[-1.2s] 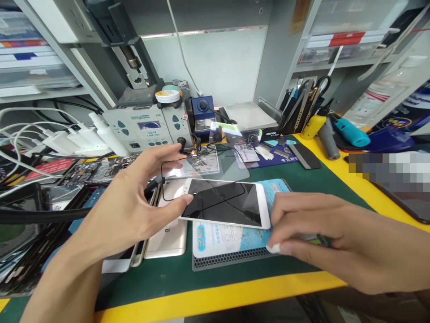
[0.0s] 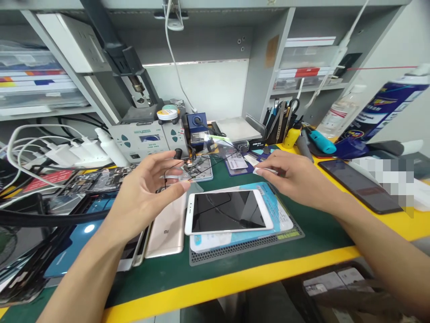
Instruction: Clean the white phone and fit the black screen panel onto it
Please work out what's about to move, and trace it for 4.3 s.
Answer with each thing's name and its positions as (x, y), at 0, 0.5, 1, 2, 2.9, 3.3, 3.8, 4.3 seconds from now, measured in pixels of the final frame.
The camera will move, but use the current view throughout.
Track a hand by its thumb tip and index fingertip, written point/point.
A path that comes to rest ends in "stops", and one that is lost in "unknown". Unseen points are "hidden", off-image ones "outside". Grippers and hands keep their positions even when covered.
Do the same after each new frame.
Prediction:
black-rimmed glass screen panel: (200, 167) (191, 167) (187, 163) (190, 163) (188, 160) (188, 163) (199, 166) (226, 186)
small white cleaning wipe: (257, 170) (218, 197) (198, 201) (203, 260) (208, 270) (226, 184) (270, 268) (269, 142)
left hand: (190, 181)/(177, 154) (182, 173)/(165, 148) (184, 175)/(168, 148) (187, 176)/(171, 149) (186, 177)/(170, 149) (187, 176)/(170, 149) (191, 187)/(176, 148) (206, 217)/(208, 167)
right hand: (258, 172)/(256, 175) (214, 196)/(220, 198) (196, 198)/(201, 199) (204, 258)/(209, 266) (207, 260)/(211, 275) (227, 182)/(228, 187) (271, 262)/(271, 285) (271, 141)/(263, 144)

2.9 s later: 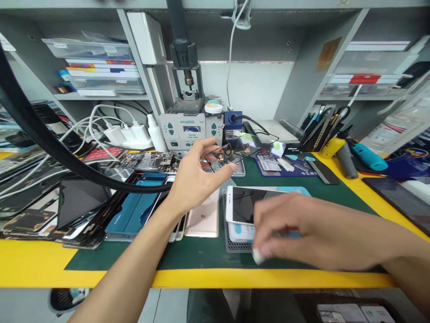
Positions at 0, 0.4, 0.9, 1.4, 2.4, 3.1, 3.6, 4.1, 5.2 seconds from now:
black-rimmed glass screen panel: (236, 153) (236, 155) (249, 159) (285, 181) (280, 179) (283, 177) (290, 177) (289, 179) (292, 147)
small white cleaning wipe: (258, 257) (266, 182) (326, 269) (325, 145) (308, 149) (314, 147) (322, 146) (321, 146) (310, 155)
left hand: (235, 168)/(218, 140) (236, 166)/(218, 140) (240, 177)/(228, 139) (254, 208)/(275, 159) (249, 204)/(271, 152) (249, 200)/(262, 190) (255, 201)/(277, 179) (254, 203)/(278, 192) (259, 193)/(265, 135)
right hand: (258, 247)/(261, 263) (270, 180)/(267, 186) (327, 264)/(329, 286) (331, 144)/(315, 147) (308, 202)/(300, 159) (311, 201)/(308, 155) (320, 197)/(315, 155) (314, 199)/(310, 155) (313, 157)/(301, 151)

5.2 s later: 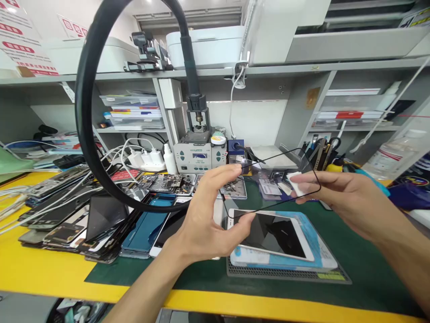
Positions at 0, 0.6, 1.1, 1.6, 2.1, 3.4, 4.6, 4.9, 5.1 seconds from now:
black-rimmed glass screen panel: (270, 182) (251, 166) (260, 178) (273, 185) (268, 183) (276, 178) (279, 191) stops
small white cleaning wipe: (296, 184) (293, 187) (296, 195) (279, 203) (282, 215) (308, 217) (310, 240) stops
left hand: (251, 217)/(248, 175) (221, 178)/(252, 183) (241, 195)/(264, 191) (257, 213)/(264, 199) (251, 201)/(264, 195) (256, 218)/(244, 176) (255, 223)/(253, 177) (254, 219)/(252, 177) (255, 219)/(249, 178)
right hand: (297, 186)/(290, 180) (293, 189)/(287, 186) (295, 197)/(293, 182) (285, 203)/(275, 202) (284, 217)/(275, 216) (296, 205)/(284, 206) (290, 225)/(258, 203) (291, 225)/(259, 207) (291, 225)/(260, 207)

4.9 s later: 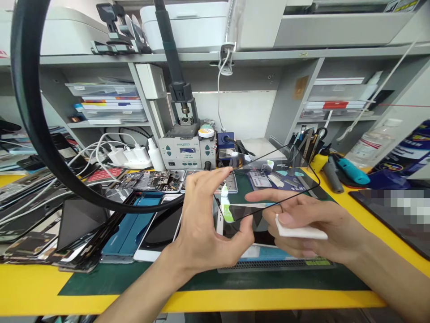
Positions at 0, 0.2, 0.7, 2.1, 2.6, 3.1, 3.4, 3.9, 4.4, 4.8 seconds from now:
black-rimmed glass screen panel: (267, 184) (268, 184) (268, 185) (272, 185) (270, 185) (275, 191) stops
small white cleaning wipe: (300, 231) (299, 231) (298, 231) (298, 228) (296, 231) (297, 230) (297, 232) (286, 236) stops
left hand: (243, 214)/(238, 170) (244, 214)/(236, 171) (244, 216)/(237, 172) (245, 221)/(237, 175) (244, 220)/(237, 174) (248, 223)/(244, 177) (248, 224)/(242, 177) stops
right hand: (281, 218)/(249, 201) (280, 218)/(249, 202) (277, 218)/(251, 206) (279, 215)/(256, 206) (275, 215)/(249, 201) (278, 213)/(259, 210) (276, 217)/(270, 216) (270, 221)/(250, 204) (267, 220)/(264, 218) (268, 222)/(251, 210)

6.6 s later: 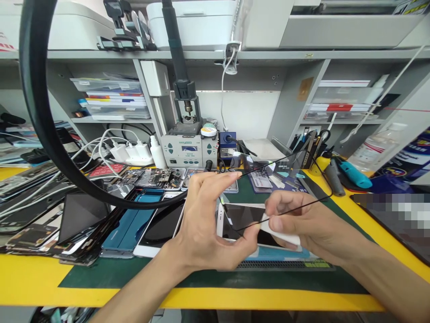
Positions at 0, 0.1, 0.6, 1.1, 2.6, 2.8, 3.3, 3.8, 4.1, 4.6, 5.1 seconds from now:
black-rimmed glass screen panel: (277, 190) (277, 190) (276, 188) (276, 188) (273, 184) (274, 184) (274, 184) (273, 184) (274, 184) (272, 182) (276, 184)
small white cleaning wipe: (280, 233) (280, 233) (279, 231) (279, 231) (283, 235) (285, 232) (284, 230) (284, 231) (283, 232) (282, 224) (277, 232)
right hand: (269, 222)/(268, 218) (270, 222)/(258, 209) (270, 224)/(276, 221) (269, 222)/(273, 221) (272, 232)/(266, 216) (271, 219)/(260, 212) (272, 228)/(266, 212) (273, 231)/(276, 216) (270, 232)/(281, 217) (271, 216)/(266, 213) (263, 219)/(253, 211)

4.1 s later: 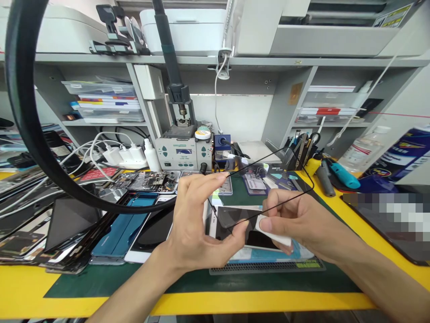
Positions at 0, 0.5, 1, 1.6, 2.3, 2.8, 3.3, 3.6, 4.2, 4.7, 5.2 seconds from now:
black-rimmed glass screen panel: (262, 187) (261, 185) (264, 187) (265, 185) (270, 190) (274, 192) (260, 190) (260, 189) (246, 187) (250, 190) (250, 189)
small white cleaning wipe: (273, 233) (272, 225) (267, 234) (267, 238) (267, 236) (268, 238) (277, 234) (279, 232) (324, 207) stops
left hand: (241, 219)/(232, 179) (239, 220)/(237, 178) (238, 221)/(237, 181) (237, 221)/(235, 182) (237, 223)/(239, 185) (238, 220)/(244, 183) (230, 218)/(236, 175) (231, 218)/(235, 172) (228, 214)/(226, 166) stops
right hand: (260, 234)/(272, 219) (261, 218)/(257, 215) (253, 221)/(245, 213) (251, 236)/(258, 234) (252, 239)/(260, 224) (249, 230)/(250, 221) (260, 231)/(256, 215) (261, 226)/(256, 217) (311, 197)/(290, 189) (310, 194)/(296, 197) (308, 192)/(307, 204)

